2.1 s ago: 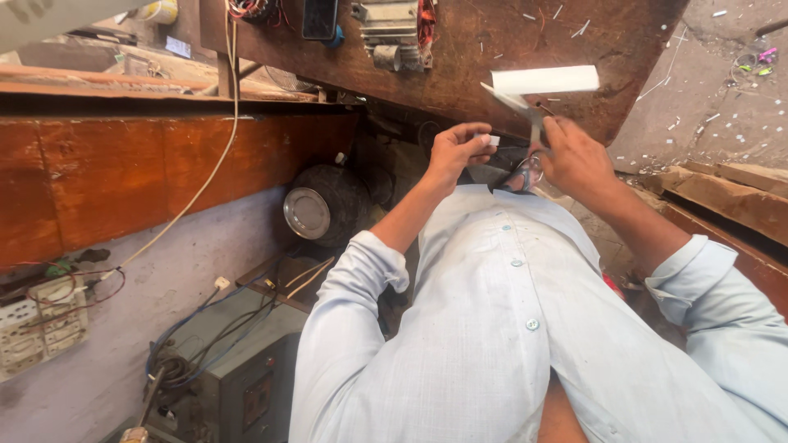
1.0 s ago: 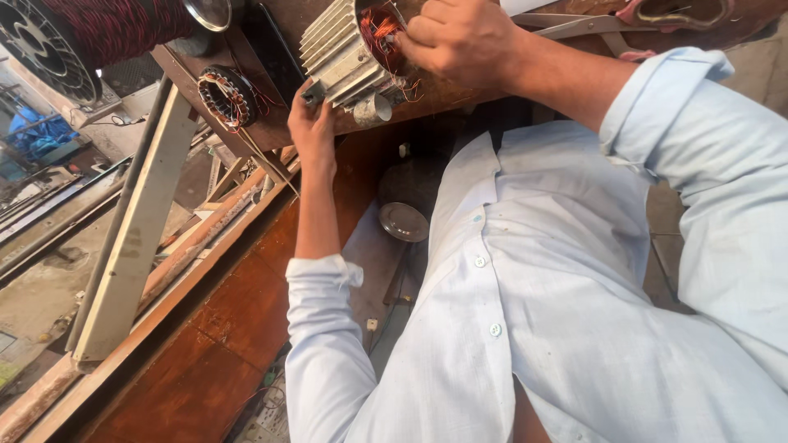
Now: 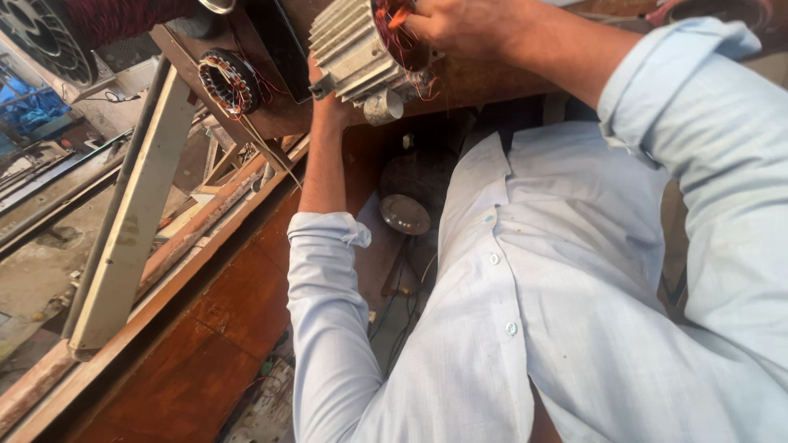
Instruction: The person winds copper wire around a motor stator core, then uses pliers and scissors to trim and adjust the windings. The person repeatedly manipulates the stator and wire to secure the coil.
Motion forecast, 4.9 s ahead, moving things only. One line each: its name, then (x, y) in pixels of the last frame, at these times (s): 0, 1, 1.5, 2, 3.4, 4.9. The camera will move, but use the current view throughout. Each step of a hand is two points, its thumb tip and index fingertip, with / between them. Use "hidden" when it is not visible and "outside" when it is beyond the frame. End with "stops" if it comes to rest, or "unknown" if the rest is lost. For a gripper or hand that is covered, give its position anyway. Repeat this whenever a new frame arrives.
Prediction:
finned metal motor stator with copper windings: (367, 47) (365, 65) (392, 43) (428, 45) (428, 14) outside
left hand: (342, 54)/(345, 43) (371, 125)/(320, 58) (377, 99)/(343, 8) (409, 107)/(411, 88) (462, 80)/(453, 64) (440, 66)/(384, 62)
right hand: (423, 23)/(428, 23) (503, 108)/(487, 90) (508, 102)/(497, 88) (519, 137)/(505, 128) (481, 102)/(493, 86) (472, 33)/(462, 16)

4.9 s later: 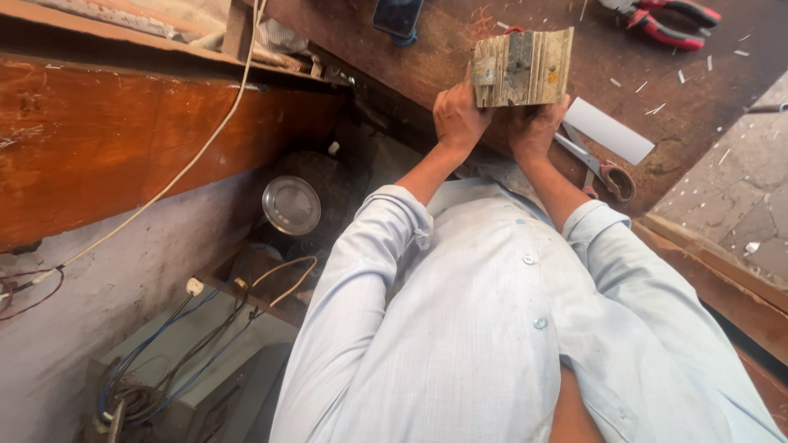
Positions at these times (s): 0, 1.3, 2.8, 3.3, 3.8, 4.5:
finned metal motor stator with copper windings: (521, 69) (521, 56) (504, 49) (508, 51) (519, 46) (514, 45)
left hand: (495, 98)/(468, 59) (540, 2)/outside (497, 111)/(496, 106) (489, 114)/(486, 106) (499, 80)/(496, 1) (495, 88)/(482, 27)
right hand: (518, 99)/(532, 84) (498, 150)/(503, 135) (524, 128)/(526, 121) (494, 132)/(501, 108) (488, 125)/(488, 110) (501, 117)/(502, 97)

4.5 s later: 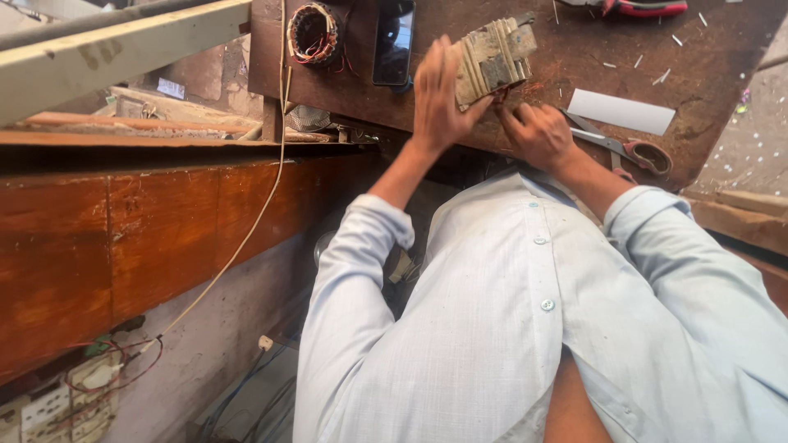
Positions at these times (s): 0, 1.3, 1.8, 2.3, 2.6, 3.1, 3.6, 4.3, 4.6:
finned metal motor stator with copper windings: (491, 60) (487, 65) (494, 61) (486, 71) (478, 85) (462, 90) (464, 86) (458, 92) (453, 102)
left hand: (487, 101)/(457, 54) (472, 123)/(491, 95) (500, 129)/(496, 107) (441, 47)/(449, 61) (456, 90)/(460, 80) (440, 89)/(445, 88) (449, 85)/(455, 81) (443, 87)/(447, 91) (436, 92)/(438, 100)
right hand: (503, 125)/(498, 108) (499, 114)/(503, 103) (511, 120)/(510, 109) (515, 85)/(507, 89) (514, 84)/(512, 82) (501, 83)/(499, 79) (501, 93)/(499, 84) (495, 89)/(488, 93) (493, 95)/(501, 94)

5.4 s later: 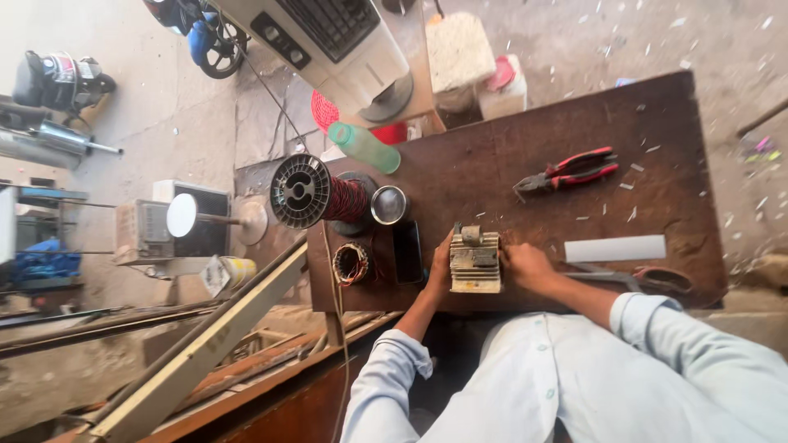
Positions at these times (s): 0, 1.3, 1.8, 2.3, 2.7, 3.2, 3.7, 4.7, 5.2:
finned metal motor stator with copper windings: (475, 261) (474, 260) (474, 250) (474, 253) (481, 250) (500, 272) stops
left hand: (464, 248)/(463, 227) (434, 281)/(446, 257) (432, 278)/(448, 251) (437, 271)/(443, 251) (499, 247)/(493, 266) (447, 237)/(461, 265) (454, 269)/(457, 264) (551, 357)/(558, 344) (542, 329)/(545, 321)
right hand: (497, 253)/(506, 258) (515, 283)/(496, 266) (512, 272)/(503, 264) (511, 264)/(498, 259) (538, 265)/(530, 255) (575, 238)/(572, 226) (556, 283)/(565, 271) (517, 309)/(516, 288) (557, 320)/(551, 310)

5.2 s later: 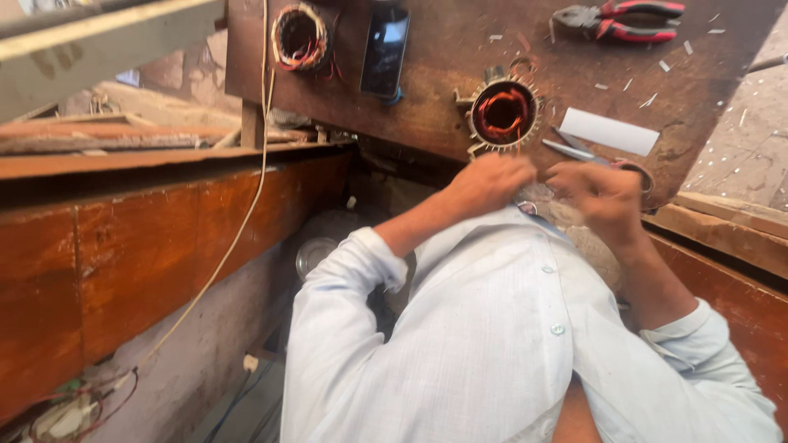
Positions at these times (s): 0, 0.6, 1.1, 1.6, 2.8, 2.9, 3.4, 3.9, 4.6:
left hand: (520, 186)/(528, 179) (522, 166)/(523, 151) (510, 142)/(522, 142) (507, 157)/(515, 145) (487, 120)/(484, 110) (496, 118)/(497, 115) (491, 145)/(485, 110) (491, 142)/(487, 107) (462, 143)/(445, 109)
right hand: (555, 178)/(552, 167) (525, 185)/(525, 173) (529, 154)/(530, 156) (534, 135)/(535, 131) (537, 63)/(545, 26) (519, 76)/(520, 51) (507, 129)/(506, 124) (483, 168)/(501, 115) (520, 82)/(527, 76)

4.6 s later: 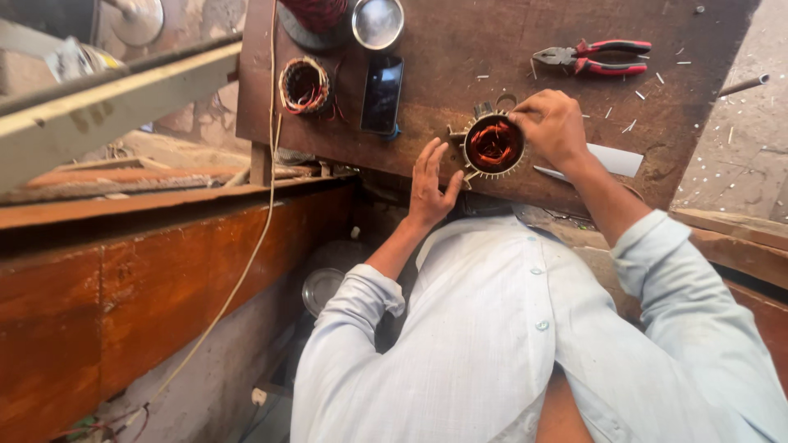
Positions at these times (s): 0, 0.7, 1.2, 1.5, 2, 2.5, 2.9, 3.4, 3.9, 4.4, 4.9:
finned metal motor stator with copper windings: (494, 144) (492, 147) (497, 136) (501, 133) (513, 124) (464, 117) (461, 116) (457, 114) (465, 115) (478, 111) (481, 113)
left hand: (461, 175)/(443, 145) (484, 200)/(436, 139) (484, 170)/(448, 113) (466, 150)/(479, 122) (530, 164)/(508, 106) (442, 94)/(442, 67) (437, 91)/(441, 70) (433, 90)/(438, 69) (441, 94)/(447, 72) (444, 99)/(448, 76) (455, 99)/(457, 77)
right hand: (511, 118)/(517, 112) (517, 151)/(521, 133) (498, 185)/(527, 116) (493, 173)/(535, 103) (566, 137)/(571, 121) (535, 166)/(537, 151) (455, 161)/(469, 120) (463, 119)/(471, 101) (475, 105)/(468, 75) (484, 146)/(480, 116) (478, 156)/(475, 129)

